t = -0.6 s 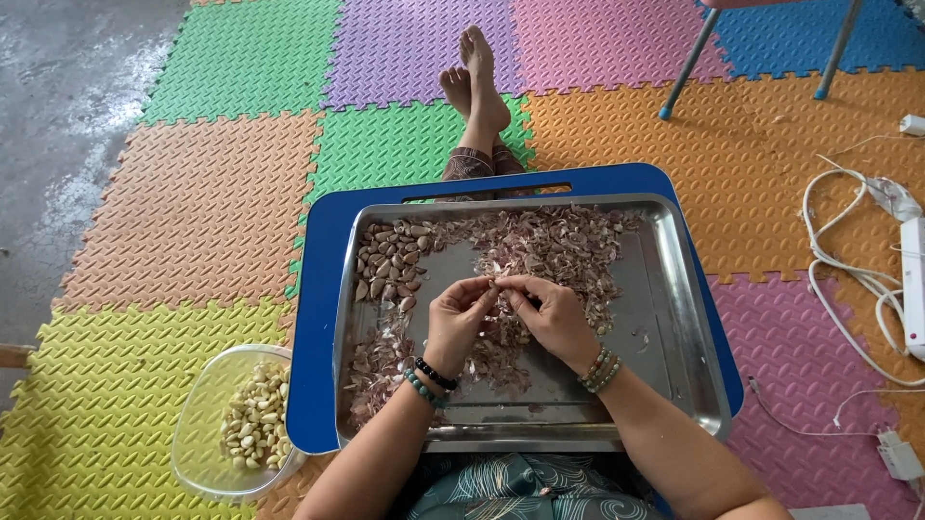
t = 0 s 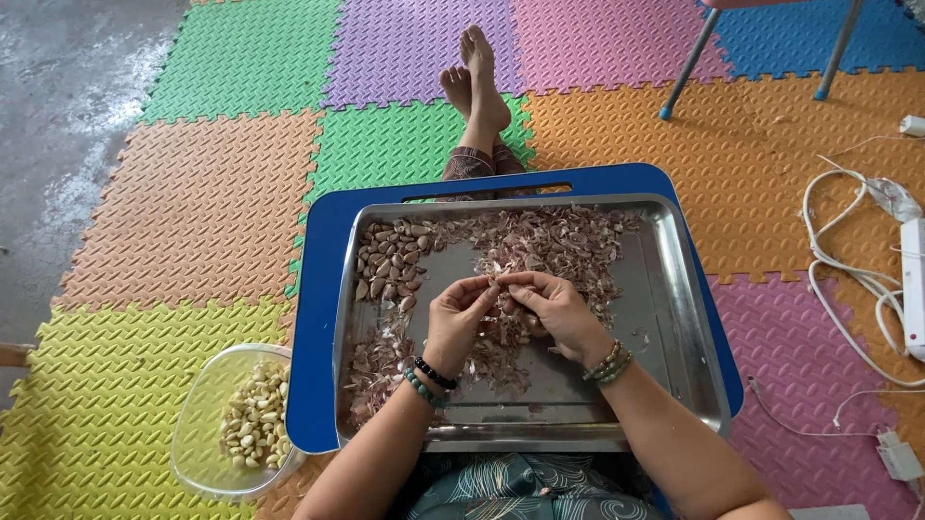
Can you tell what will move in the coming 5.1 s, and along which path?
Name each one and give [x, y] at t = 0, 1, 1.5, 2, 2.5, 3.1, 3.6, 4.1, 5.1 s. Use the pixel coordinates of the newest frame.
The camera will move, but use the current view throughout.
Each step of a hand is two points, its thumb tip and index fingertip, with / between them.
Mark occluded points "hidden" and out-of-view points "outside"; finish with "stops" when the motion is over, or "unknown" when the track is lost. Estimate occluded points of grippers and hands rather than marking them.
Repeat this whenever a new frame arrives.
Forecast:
small garlic clove: [496, 282] [494, 281] [500, 285] [500, 287] [511, 301] [497, 279] stops
left hand: [496, 289]/[491, 282] [496, 288]/[490, 282] [501, 293]/[496, 285] [499, 292]/[498, 287] [517, 306]/[513, 304] [496, 291]/[490, 282] stops

